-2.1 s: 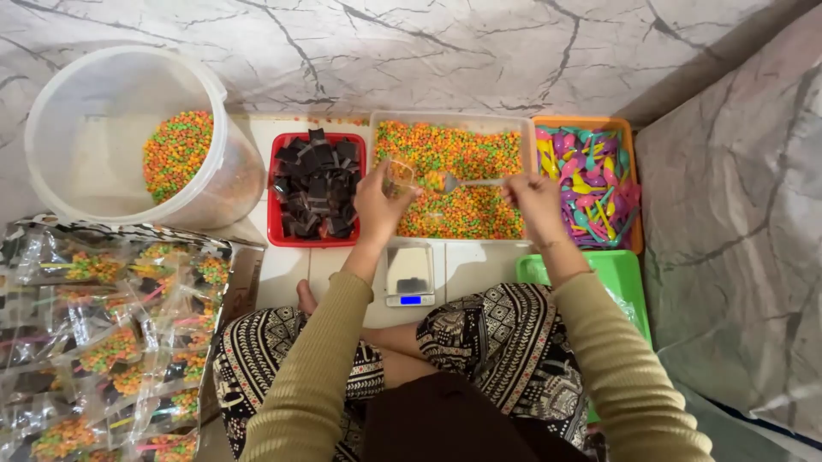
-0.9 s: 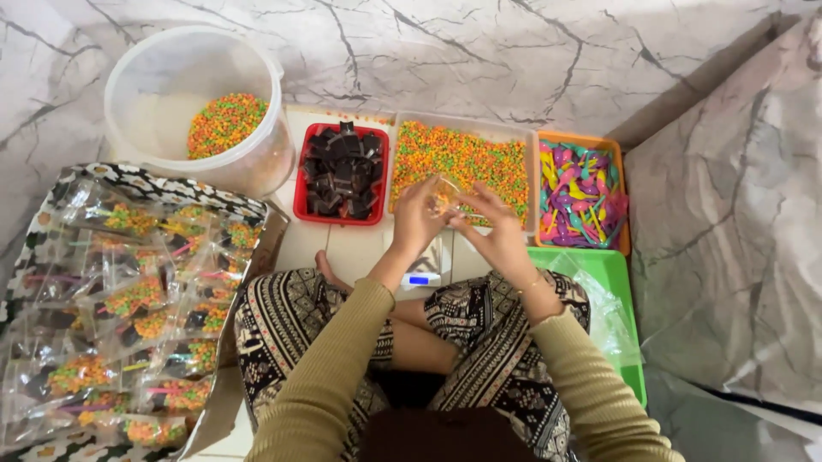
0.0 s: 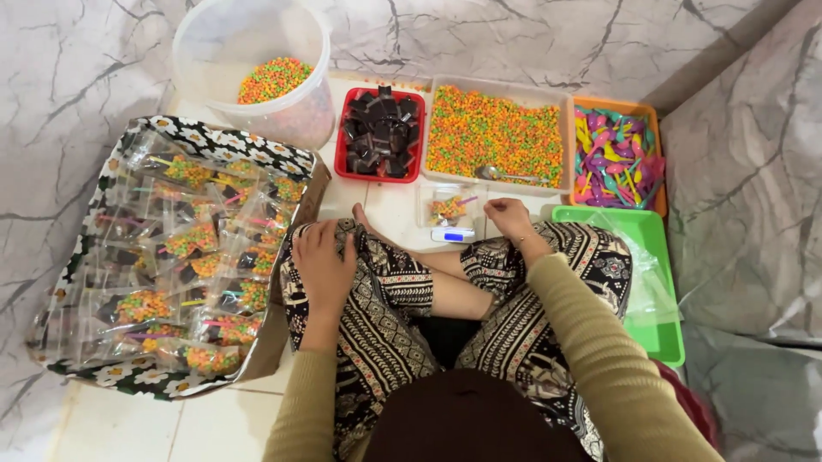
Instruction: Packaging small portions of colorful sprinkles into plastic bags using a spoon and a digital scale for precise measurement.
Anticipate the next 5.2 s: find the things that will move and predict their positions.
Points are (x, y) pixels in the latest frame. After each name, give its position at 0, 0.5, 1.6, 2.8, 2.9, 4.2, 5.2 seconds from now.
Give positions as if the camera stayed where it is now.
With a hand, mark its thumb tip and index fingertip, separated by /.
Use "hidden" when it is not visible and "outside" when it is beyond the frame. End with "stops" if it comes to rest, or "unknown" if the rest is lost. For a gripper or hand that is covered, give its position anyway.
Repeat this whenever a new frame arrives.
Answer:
clear sprinkle bag with purple spoon: (448, 208) (448, 208) (448, 208) (448, 208) (452, 209) (386, 199) (438, 238)
small dark chocolate packet: hidden hidden hidden hidden hidden (420, 121) (435, 234)
left hand: (352, 235)/(338, 222) (328, 242)/(304, 231) (325, 237)/(312, 232) (316, 234)/(306, 224) (322, 234)/(309, 225) (427, 212)/(387, 169) (467, 247)/(434, 200)
right hand: (486, 207)/(490, 204) (618, 242)/(615, 233) (620, 248)/(619, 242) (486, 206)/(500, 202) (481, 204)/(493, 205) (420, 134)/(416, 137) (451, 238)/(450, 231)

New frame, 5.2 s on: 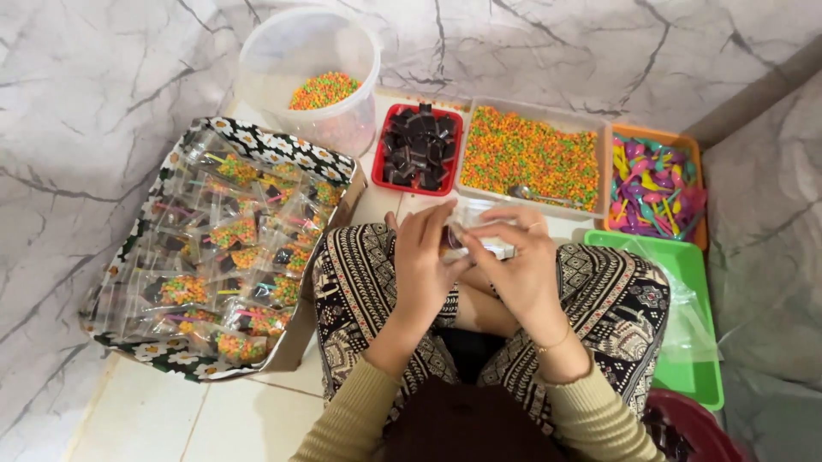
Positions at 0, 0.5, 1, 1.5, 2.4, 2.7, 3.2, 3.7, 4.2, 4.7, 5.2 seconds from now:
clear sprinkle bag with purple spoon: (456, 240) (476, 279) (485, 300) (490, 309) (488, 311) (495, 304) (481, 304) (169, 313) (199, 296) (200, 305) hidden
small dark chocolate packet: (453, 236) (475, 280) (459, 289) (468, 299) (465, 304) hidden hidden hidden hidden hidden hidden
left hand: (485, 252)/(454, 203) (510, 302)/(471, 249) (495, 284)/(493, 276) (499, 285)/(500, 282) (503, 296)/(506, 290) (498, 296)/(508, 297) (468, 316)/(474, 306) (119, 312)/(120, 312) (164, 305)/(151, 303) (162, 318)/(123, 309) (430, 224)/(426, 207)
right hand: (469, 240)/(468, 233) (495, 306)/(480, 302) (509, 296)/(533, 276) (523, 296)/(520, 288) (521, 301)/(519, 292) (503, 309)/(509, 297) (496, 310)/(507, 286) (551, 301)/(554, 274) (573, 299)/(573, 278) (616, 294)/(617, 273) (765, 340)/(763, 331)

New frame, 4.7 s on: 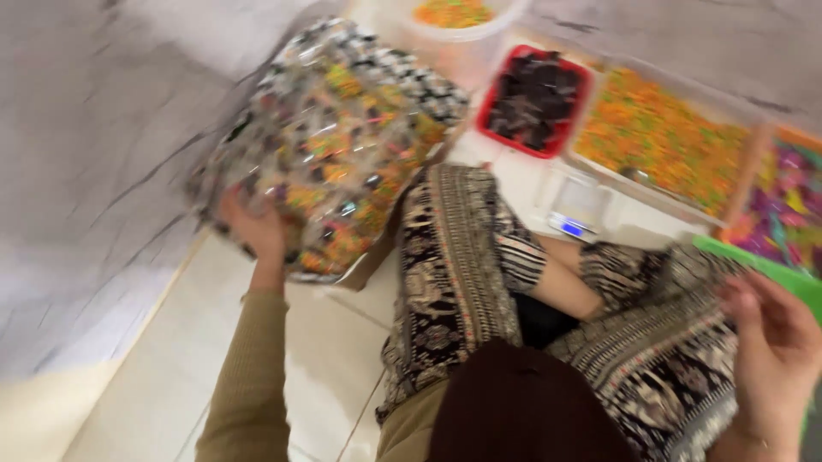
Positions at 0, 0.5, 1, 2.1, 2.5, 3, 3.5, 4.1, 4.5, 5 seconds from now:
clear plastic bag: hidden hidden hidden (817, 339) outside outside (800, 224) (761, 244) (764, 227) (764, 232)
left hand: (268, 200)/(241, 182) (553, 172)/(554, 153) (657, 230)/(663, 214) (811, 259)/(818, 253) outside outside (777, 269)/(789, 268) (742, 292)/(736, 284) (789, 262)/(783, 257) (768, 277)/outside
right hand: (745, 301)/(755, 279) outside (780, 321)/(783, 308) outside outside outside outside/(821, 227) (812, 265)/(766, 268) (775, 268)/(764, 272) (774, 249)/(788, 243)

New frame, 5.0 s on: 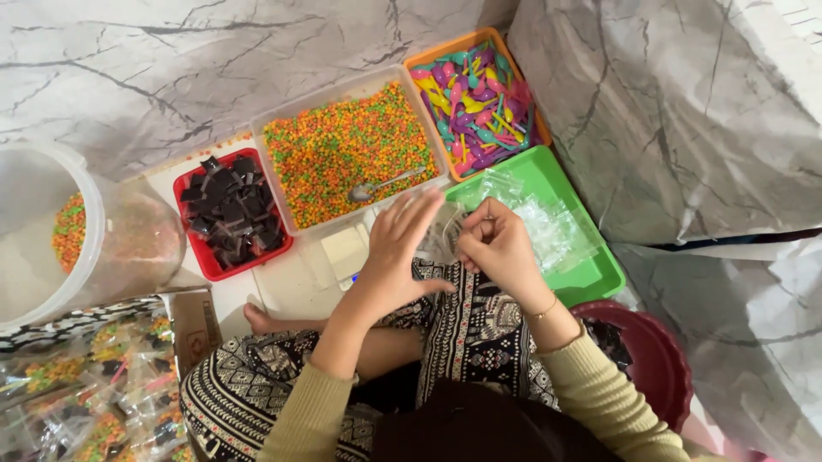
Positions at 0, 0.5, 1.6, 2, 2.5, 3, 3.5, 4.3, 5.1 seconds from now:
metal spoon: (383, 185) (383, 185) (383, 185) (383, 185) (383, 185) (383, 185) (378, 169) (370, 138) (357, 136)
clear plastic bag: (447, 234) (455, 173) (422, 151) (425, 167) (400, 189) (406, 211) (373, 196) (267, 147) (274, 153)
small teal plastic spoon: hidden hidden (474, 117) (432, 167) (401, 195) (412, 216) (376, 200) (272, 145) hidden
left hand: (465, 291)/(441, 193) (479, 201)/(472, 138) (441, 168)/(421, 127) (450, 177)/(435, 136) (426, 197)/(403, 162) (425, 216)/(405, 177) (398, 198)/(382, 171) (289, 142)/(251, 129) (291, 148)/(266, 142)
right hand: (464, 240)/(466, 229) (480, 187)/(479, 171) (494, 124)/(482, 122) (437, 168)/(435, 164) (420, 191)/(420, 193) (439, 210)/(420, 215) (393, 202)/(412, 186) (386, 116)/(381, 119) (372, 115)/(374, 118)

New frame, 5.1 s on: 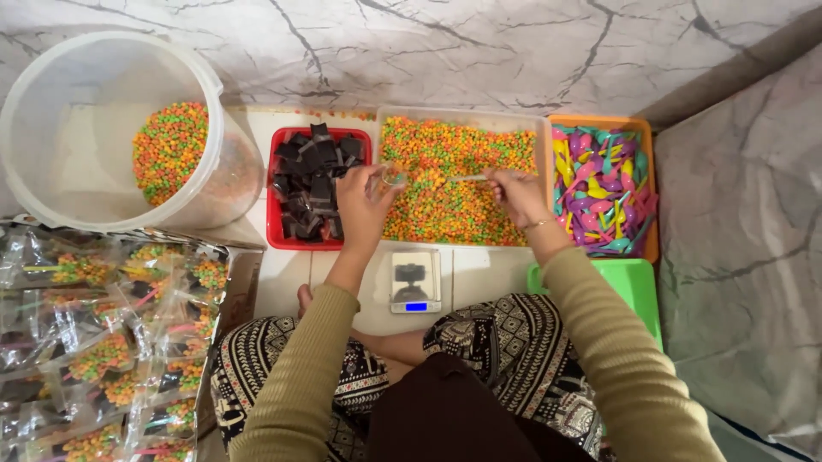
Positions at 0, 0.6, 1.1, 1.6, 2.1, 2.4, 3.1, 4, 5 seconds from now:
metal spoon: (456, 180) (468, 153) (450, 198) (454, 205) (495, 139) (501, 139) (452, 215) (489, 193) hidden
clear plastic bag: (387, 182) (431, 174) (416, 165) (398, 160) (430, 170) (438, 170) (398, 177) (427, 213) (416, 348)
left hand: (406, 185)/(384, 167) (460, 182)/(431, 145) (429, 168)/(409, 152) (424, 158)/(386, 143) (458, 180)/(421, 153) (463, 181)/(431, 154) (424, 179)/(385, 159) (458, 223)/(417, 189) (438, 335)/(409, 315)
right hand: (488, 172)/(489, 176) (489, 145)/(488, 151) (468, 190)/(466, 197) (487, 193)/(485, 199) (544, 118)/(539, 132) (536, 134)/(525, 152) (483, 206)/(479, 212) (531, 199)/(517, 217) (424, 369)/(427, 363)

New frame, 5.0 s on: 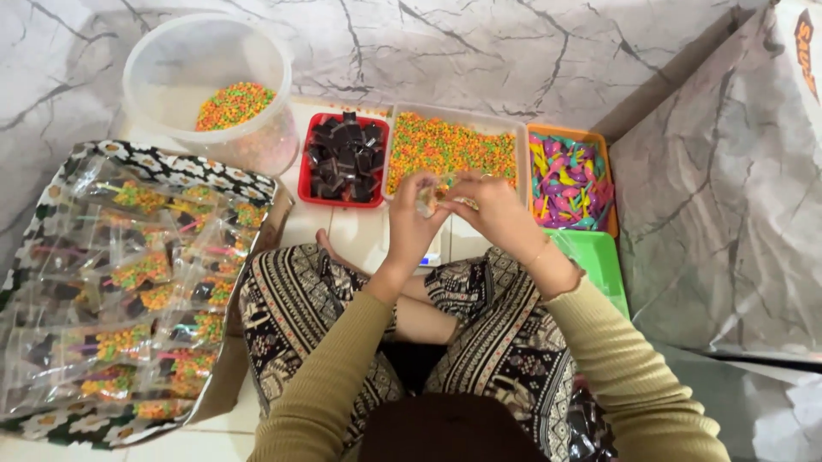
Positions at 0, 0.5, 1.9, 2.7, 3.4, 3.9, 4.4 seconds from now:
clear plastic bag: (439, 200) (450, 257) (434, 225) (431, 228) (431, 228) (431, 228) (432, 219)
small teal plastic spoon: hidden (449, 297) (428, 235) (422, 238) (422, 238) (422, 238) (425, 224)
left hand: (455, 203)/(436, 175) (421, 285)/(428, 274) (311, 250)/(307, 233) (297, 255)/(302, 249) (300, 255)/(304, 252) (300, 253)/(306, 252) (297, 245)/(303, 241)
right hand: (446, 210)/(449, 205) (507, 263)/(501, 257) (465, 217)/(466, 214) (552, 234)/(548, 226) (537, 234)/(531, 228) (526, 237)/(521, 234) (467, 213)/(476, 213)

